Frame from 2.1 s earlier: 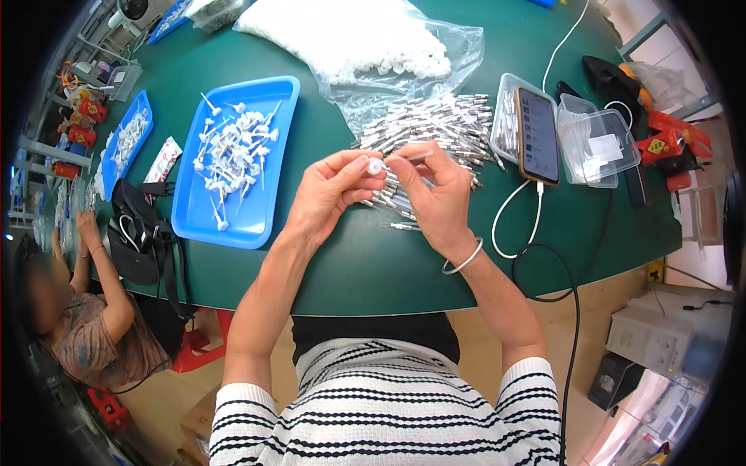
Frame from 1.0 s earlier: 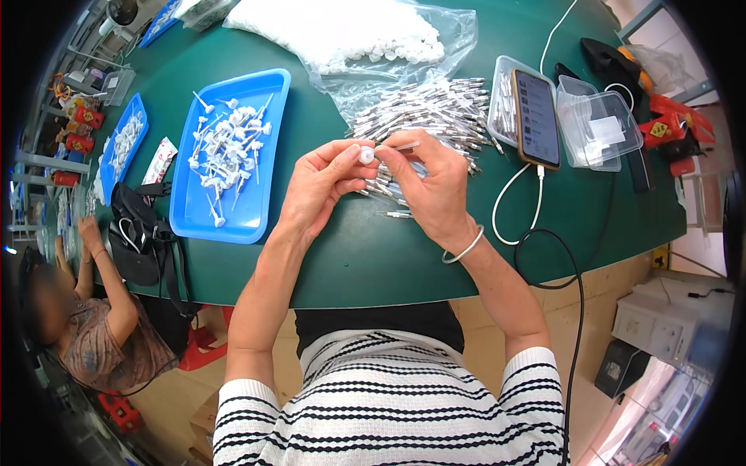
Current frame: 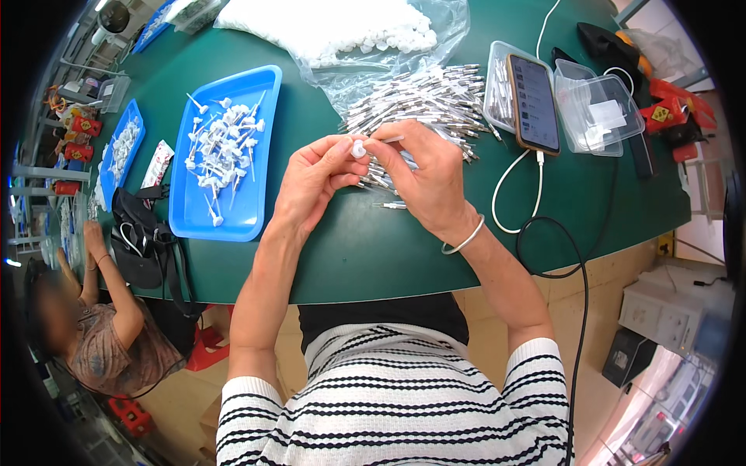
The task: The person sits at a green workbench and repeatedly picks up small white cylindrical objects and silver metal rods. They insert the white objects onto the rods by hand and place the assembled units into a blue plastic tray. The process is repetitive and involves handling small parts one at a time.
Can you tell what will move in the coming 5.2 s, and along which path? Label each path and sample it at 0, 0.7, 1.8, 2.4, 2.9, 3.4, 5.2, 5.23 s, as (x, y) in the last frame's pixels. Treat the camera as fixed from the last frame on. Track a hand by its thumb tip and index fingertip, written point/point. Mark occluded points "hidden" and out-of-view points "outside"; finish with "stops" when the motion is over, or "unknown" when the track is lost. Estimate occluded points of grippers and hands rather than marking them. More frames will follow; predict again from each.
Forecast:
thin silver metal rod: (387, 141) (384, 145) hidden (388, 140) (370, 144) (371, 155) hidden hidden
left hand: (344, 140)/(361, 141) (344, 140)/(362, 141) (345, 140)/(359, 141) (348, 145)/(358, 139) (353, 150)/(352, 128) (352, 159)/(355, 142) (347, 156)/(348, 148) (348, 157)/(349, 149)
right hand: (372, 146)/(379, 140) (370, 150)/(377, 142) (369, 155)/(373, 146) (371, 146)/(369, 144) (382, 151)/(381, 150) (376, 159)/(389, 162) (376, 158)/(373, 145) (376, 159)/(373, 145)

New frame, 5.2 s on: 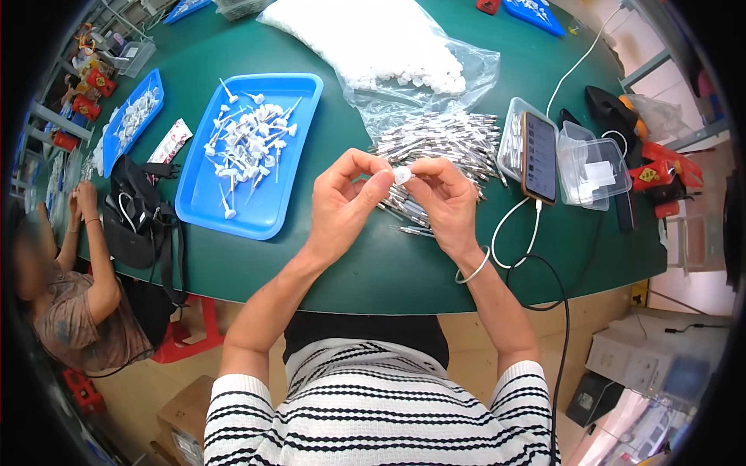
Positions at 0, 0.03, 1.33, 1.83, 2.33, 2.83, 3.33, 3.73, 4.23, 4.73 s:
white plastic cap: (402, 175) (403, 176) (400, 183) (395, 188) (395, 186) (392, 190) (391, 193) (397, 187) (400, 186) (396, 191)
left hand: (389, 178)/(388, 171) (390, 178)/(389, 172) (385, 186)/(385, 178) (385, 185)/(383, 181) (382, 179)/(384, 182) (378, 184)/(378, 186) (380, 184)/(381, 189) (381, 177)/(390, 181) (384, 175)/(392, 189) (384, 177)/(390, 189)
right hand: (410, 185)/(409, 172) (410, 185)/(409, 172) (404, 190)/(404, 176) (400, 194)/(400, 183) (399, 194)/(401, 183) (398, 196)/(398, 185) (397, 200)/(397, 188) (402, 198)/(402, 184) stops

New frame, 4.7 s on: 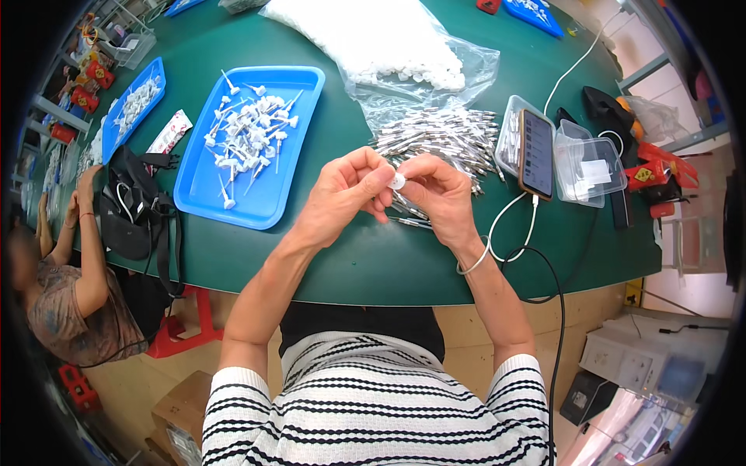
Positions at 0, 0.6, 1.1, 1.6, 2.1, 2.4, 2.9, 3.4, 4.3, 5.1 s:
white plastic cap: (396, 181) (397, 176) (382, 155) hidden hidden hidden hidden hidden hidden hidden
thin silver metal rod: hidden hidden hidden hidden (381, 147) (357, 148) (411, 170) (415, 180) (413, 182) (417, 176)
left hand: (385, 166)/(390, 179) (394, 185)/(399, 166) (373, 161)/(370, 139) (351, 157)/(353, 149) (361, 152)/(359, 150) (349, 158)/(348, 159) (395, 177)/(395, 180) (393, 188)/(393, 194) (392, 197)/(391, 196) (394, 183)/(394, 181)
right hand: (402, 185)/(402, 174) (403, 185)/(404, 175) (409, 170)/(410, 145) (456, 141)/(457, 123) (451, 141)/(451, 123) (421, 162)/(415, 143) (427, 167)/(422, 160) (412, 180)/(408, 178) (411, 183)/(406, 180) (415, 178)/(412, 168)

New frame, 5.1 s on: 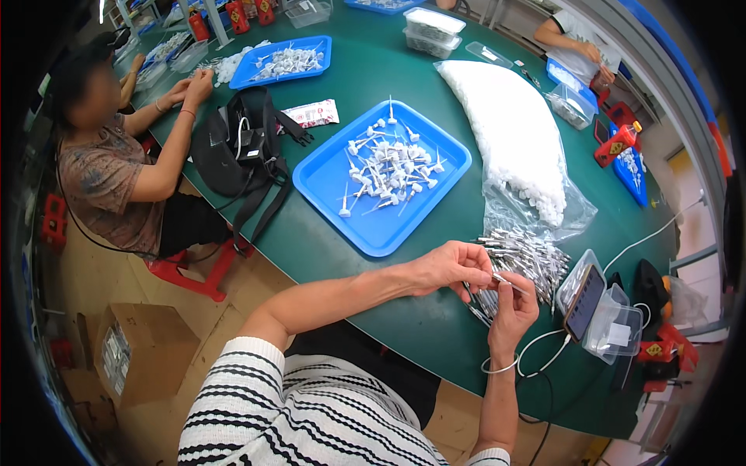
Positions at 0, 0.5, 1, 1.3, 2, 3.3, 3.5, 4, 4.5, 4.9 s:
thin silver metal rod: (507, 282) (499, 276) (504, 277) (498, 273) (499, 274) (502, 273) (502, 273) (538, 274) (564, 277) (559, 276)
left hand: (490, 278)/(488, 276) (486, 275)/(483, 271) (486, 271)/(481, 268) (485, 271)/(481, 268) (489, 270)/(485, 267) (490, 266)/(487, 267) (490, 267)/(486, 268) (478, 257)/(475, 260) (520, 191)/(516, 186) (516, 192)/(514, 186)
right hand: (504, 282)/(506, 274) (501, 280)/(503, 271) (504, 279)/(504, 268) (500, 278)/(501, 270) (503, 279)/(502, 271) (506, 277)/(506, 270) (505, 278)/(505, 271) (544, 276)/(541, 269) (567, 278)/(564, 271) (561, 276)/(559, 265)

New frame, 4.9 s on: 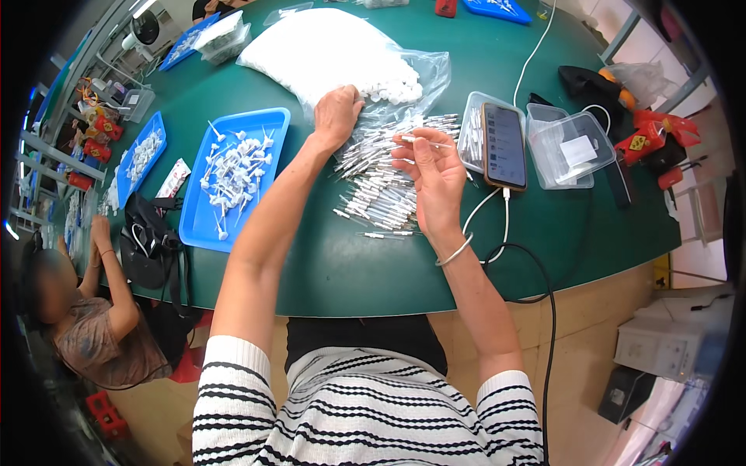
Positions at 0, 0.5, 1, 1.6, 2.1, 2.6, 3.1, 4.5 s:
thin silver metal rod: (424, 142) (418, 143) (380, 167) (381, 167) (383, 170) (382, 173) (380, 173) (373, 177)
white plastic cap: hidden (355, 102) (353, 178) (350, 175) (355, 180) stops
left hand: (361, 101)/(355, 99) (357, 108)/(353, 104) (353, 185)/(356, 166) (343, 180)/(351, 165) (346, 183)/(356, 170) stops
right hand: (423, 140)/(418, 132) (411, 141)/(408, 137) (373, 170)/(369, 166) (377, 168)/(373, 164) (370, 175)/(374, 172) (369, 177)/(372, 171) (367, 178)/(370, 172) (361, 183)/(363, 177)

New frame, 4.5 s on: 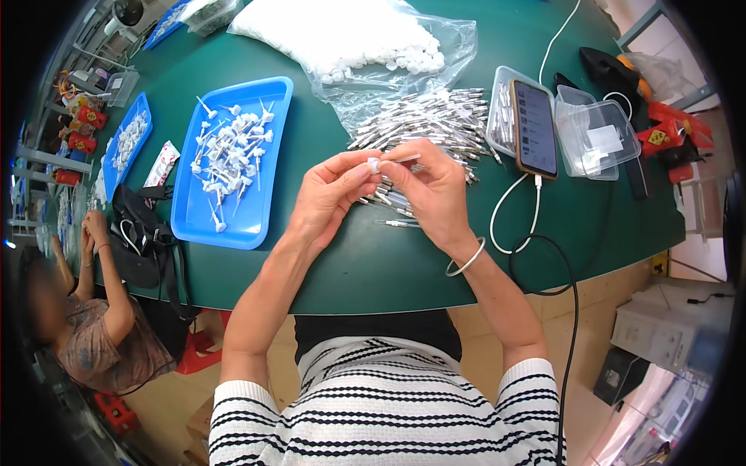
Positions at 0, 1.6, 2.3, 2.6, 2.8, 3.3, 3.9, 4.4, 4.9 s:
thin silver metal rod: (400, 160) (384, 169) hidden hidden hidden hidden hidden hidden hidden
left hand: (367, 165)/(375, 153) (371, 180)/(369, 158) (378, 183)/(373, 159) (372, 178)/(364, 162) (368, 175)/(363, 166) (359, 166)/(362, 165) (367, 171)/(365, 173) (356, 165)/(365, 169) (369, 179)/(363, 173)

